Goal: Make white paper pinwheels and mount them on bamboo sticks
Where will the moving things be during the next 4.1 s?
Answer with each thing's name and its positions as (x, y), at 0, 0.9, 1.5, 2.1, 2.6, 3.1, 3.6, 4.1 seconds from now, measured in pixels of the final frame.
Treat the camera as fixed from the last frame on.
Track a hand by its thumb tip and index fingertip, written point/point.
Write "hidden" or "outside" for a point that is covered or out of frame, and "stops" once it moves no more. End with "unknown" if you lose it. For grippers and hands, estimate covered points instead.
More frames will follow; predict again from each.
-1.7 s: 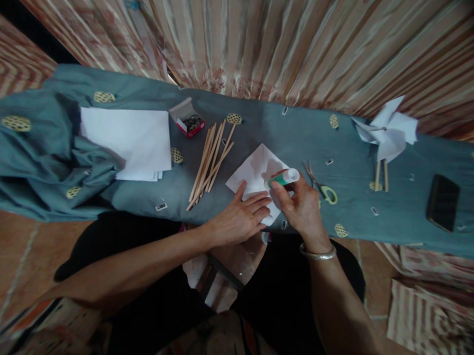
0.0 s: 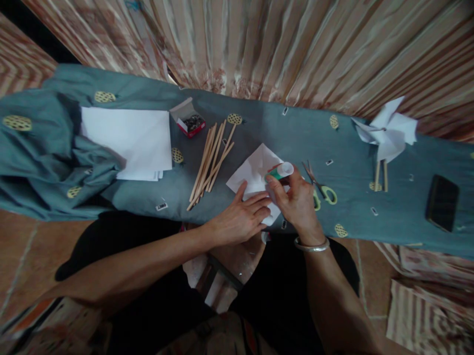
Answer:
green and white glue stick: (280, 173) (280, 178) (323, 171) (290, 176) (286, 177) (283, 179) (272, 179) (236, 177)
white glue stick cap: hidden hidden (267, 210) (254, 182) (256, 184) (256, 184) (250, 185) (216, 185)
left hand: (267, 226)/(269, 218) (266, 226)/(269, 220) (265, 217)/(271, 207) (257, 192)/(259, 177) (258, 194)/(259, 180) (258, 194)/(258, 179) (251, 192)/(255, 181) (232, 192)/(232, 179)
right hand: (268, 178)/(272, 173) (270, 184)/(273, 178) (323, 170)/(317, 168) (293, 176)/(289, 172) (287, 178)/(284, 176) (286, 179)/(281, 176) (272, 180)/(270, 178) (234, 181)/(236, 177)

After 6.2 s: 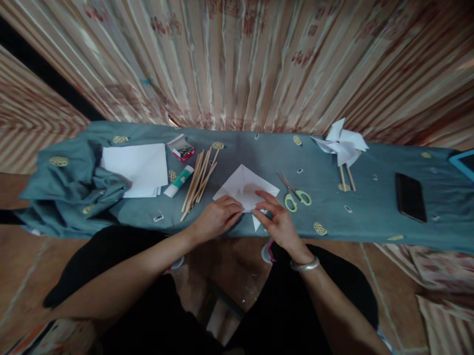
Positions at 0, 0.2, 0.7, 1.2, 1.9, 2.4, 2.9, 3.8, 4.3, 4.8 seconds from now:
left hand: (243, 214)/(245, 214) (242, 214)/(247, 207) (241, 212)/(247, 210) (240, 210)/(246, 209) (240, 209)/(246, 208) (240, 209)/(246, 209) (241, 212)/(245, 210) (238, 208)/(241, 206) (226, 196)/(235, 190) (245, 219)/(245, 215)
right hand: (253, 211)/(252, 212) (251, 208)/(250, 209) (250, 205)/(250, 205) (251, 205)/(250, 206) (255, 207)/(244, 196) (253, 211)/(240, 195) (249, 211)/(238, 195) (271, 188)/(270, 179) (270, 197)/(270, 187) (268, 201)/(264, 193)

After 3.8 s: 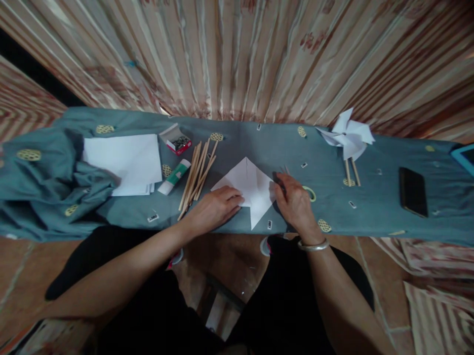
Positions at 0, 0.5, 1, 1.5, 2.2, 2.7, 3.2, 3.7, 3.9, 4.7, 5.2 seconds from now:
left hand: (239, 206)/(243, 204) (226, 193)/(237, 187) (247, 217)/(247, 213) (243, 215)/(242, 214) (246, 222)/(245, 220) (246, 221)/(250, 216) (246, 220)/(249, 216) (246, 220)/(248, 216) (245, 219)/(248, 216) (245, 220)/(247, 217) (245, 221)/(243, 219)
right hand: (276, 184)/(274, 174) (274, 193)/(273, 183) (272, 198)/(267, 190) (271, 206)/(262, 193) (259, 206)/(257, 206) (252, 201)/(251, 202) (252, 201)/(252, 202) (253, 200)/(252, 202) (253, 200)/(253, 202) (252, 202)/(245, 200) (248, 210)/(234, 199)

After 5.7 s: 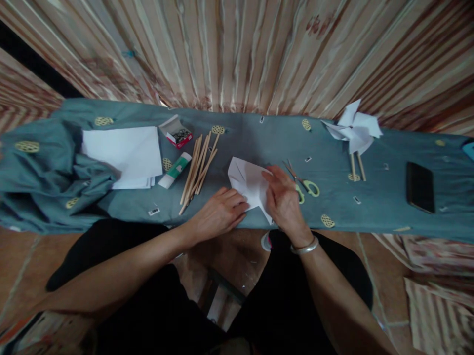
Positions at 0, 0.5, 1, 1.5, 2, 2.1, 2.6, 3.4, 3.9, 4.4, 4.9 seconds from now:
left hand: (246, 215)/(248, 210) (229, 194)/(237, 192) (222, 194)/(238, 178) (241, 226)/(247, 219) (243, 216)/(247, 214) (242, 212)/(246, 212) (239, 208)/(245, 205) (239, 209)/(246, 205) stops
right hand: (269, 188)/(259, 174) (272, 176)/(273, 166) (271, 184)/(273, 175) (268, 191)/(269, 182) (273, 193)/(271, 182) (274, 195)/(269, 182) (253, 201)/(251, 199) (248, 198)/(248, 198) (248, 199)/(247, 199) (254, 197)/(242, 193) (249, 205)/(239, 196)

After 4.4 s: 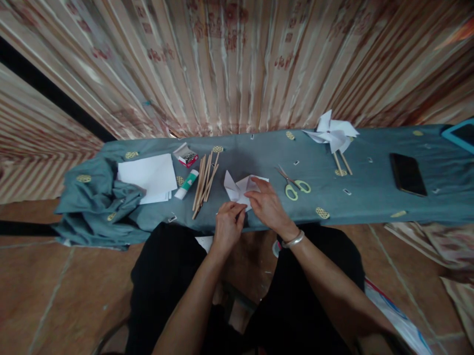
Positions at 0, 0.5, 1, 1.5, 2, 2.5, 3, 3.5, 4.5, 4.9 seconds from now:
left hand: (242, 210)/(248, 207) (244, 212)/(248, 208) (243, 212)/(248, 209) (243, 212)/(248, 208) (230, 205)/(237, 199) (255, 219)/(258, 215) (256, 218)/(257, 218) (248, 221)/(251, 220) (249, 221)/(255, 215) (249, 221)/(255, 214)
right hand: (252, 198)/(243, 196) (250, 206)/(241, 199) (247, 205)/(241, 199) (258, 183)/(256, 171) (269, 197)/(264, 192) (273, 202)/(272, 203) (280, 200)/(273, 195) (274, 209)/(261, 201) (253, 205)/(254, 204) (253, 205)/(254, 206)

